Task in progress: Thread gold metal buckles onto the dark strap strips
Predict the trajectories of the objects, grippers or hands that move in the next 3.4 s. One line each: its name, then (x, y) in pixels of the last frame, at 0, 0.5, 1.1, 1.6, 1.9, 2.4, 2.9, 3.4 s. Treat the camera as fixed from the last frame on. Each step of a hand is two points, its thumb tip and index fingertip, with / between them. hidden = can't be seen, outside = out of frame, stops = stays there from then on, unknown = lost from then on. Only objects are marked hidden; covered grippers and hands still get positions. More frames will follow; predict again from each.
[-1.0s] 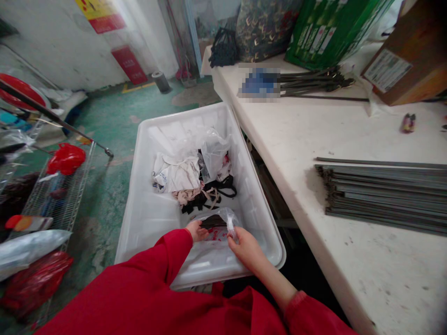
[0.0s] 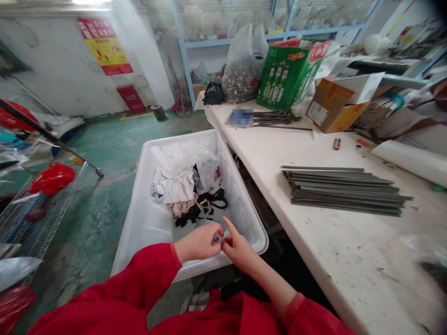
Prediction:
clear plastic bag with red print: (213, 233) (210, 226) (213, 230) (219, 210) (219, 209) (209, 182) (207, 224) (209, 241)
left hand: (218, 243)/(221, 237) (225, 242)/(230, 236) (211, 214)/(215, 215) (203, 188)/(209, 188) (199, 184)/(204, 185) (211, 136)/(215, 138) (181, 217)/(180, 224) (192, 247)/(194, 248)
right hand: (224, 244)/(224, 220) (227, 237)/(221, 228) (217, 210)/(214, 213) (218, 191)/(218, 195) (231, 195)/(229, 199) (208, 219)/(204, 223) (242, 223)/(239, 217) (227, 238)/(235, 231)

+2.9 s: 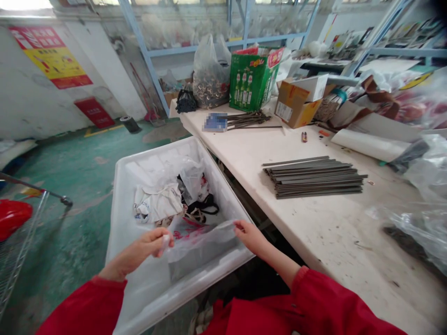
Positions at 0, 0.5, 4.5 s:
clear plastic bag with red print: (201, 237) (207, 255) hidden
left hand: (171, 239)/(172, 246) (189, 268)/(191, 268) (288, 133)/(299, 118)
right hand: (235, 229)/(232, 223) (224, 247)/(231, 237) unknown

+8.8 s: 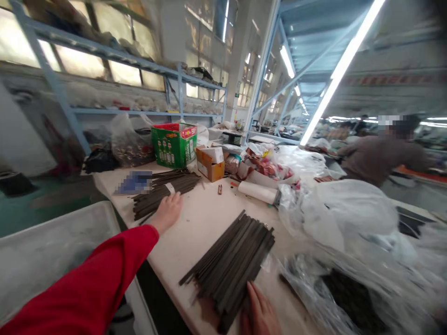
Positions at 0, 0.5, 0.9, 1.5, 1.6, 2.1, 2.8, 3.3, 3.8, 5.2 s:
dark strap strip: hidden hidden (262, 255) outside outside outside outside outside outside outside
left hand: (185, 211)/(187, 202) (250, 251)/(244, 244) (268, 260)/(260, 255) outside outside outside outside outside outside outside
right hand: (249, 308)/(248, 285) (256, 313)/(252, 282) outside outside outside outside outside outside outside (366, 328)/(360, 322)

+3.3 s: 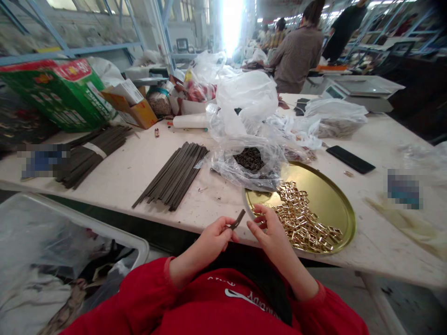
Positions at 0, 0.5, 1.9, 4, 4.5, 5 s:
dark strap strip: (235, 223) (242, 221) (229, 195) (236, 215) (244, 225) (249, 212)
small dark strap loop: hidden hidden hidden (245, 209) (252, 221) hidden
left hand: (233, 232)/(240, 227) (238, 229)/(242, 228) (228, 199)/(226, 203) (245, 219)/(239, 223) (243, 228)/(245, 221) (248, 217)/(247, 224)
right hand: (249, 220)/(250, 212) (251, 208)/(246, 207) (244, 170)/(243, 170) (245, 212)/(247, 208) (253, 222)/(252, 217) (306, 205)/(305, 206)

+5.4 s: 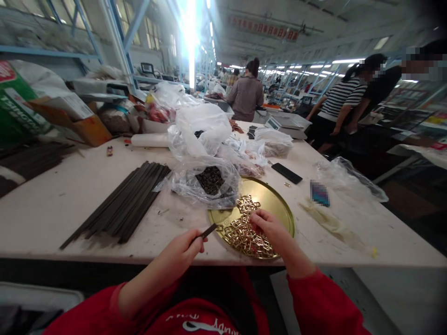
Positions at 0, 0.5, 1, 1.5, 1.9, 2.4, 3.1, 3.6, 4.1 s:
dark strap strip: (207, 233) (191, 237) (192, 235) (194, 234) (194, 240) (195, 240) (193, 233) (196, 245) (202, 243)
gold metal buckle: (252, 216) (198, 245) (197, 245) (199, 244) (198, 248) (200, 247) (204, 238) (204, 238) (201, 243)
left hand: (203, 239)/(203, 251) (197, 242)/(194, 251) (195, 242)/(192, 250) (196, 241)/(193, 251) (197, 248)/(194, 256) (197, 249)/(197, 254) (190, 237)/(191, 251) (196, 251)/(198, 253) (196, 256)/(198, 253)
right hand: (250, 216)/(252, 222) (197, 249)/(198, 244) (199, 244)/(197, 241) (197, 250)/(196, 240) (195, 252)/(196, 247) (200, 248)/(199, 242) (204, 238)/(205, 232) (203, 240)/(206, 234) (204, 240)/(206, 240)

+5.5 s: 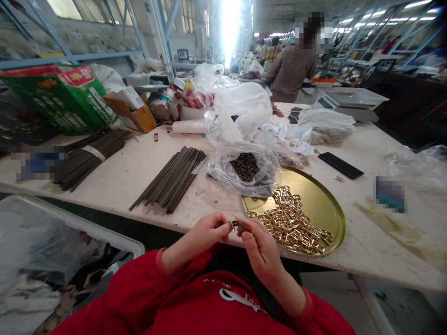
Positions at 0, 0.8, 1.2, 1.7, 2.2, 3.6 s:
dark strap strip: (235, 224) (236, 243) (238, 242) (233, 238) (233, 229) (228, 231)
gold metal buckle: (233, 225) (237, 240) (236, 242) (238, 237) (234, 228) (233, 231)
left hand: (232, 227)/(227, 232) (241, 242)/(234, 244) (240, 243)/(234, 247) (235, 246)/(238, 250) (238, 230)/(235, 243) (229, 232)/(232, 221)
right hand: (244, 230)/(235, 221) (239, 241)/(245, 245) (240, 237)/(242, 239) (239, 237)/(241, 230) (242, 239)/(235, 227) (238, 238)/(236, 227)

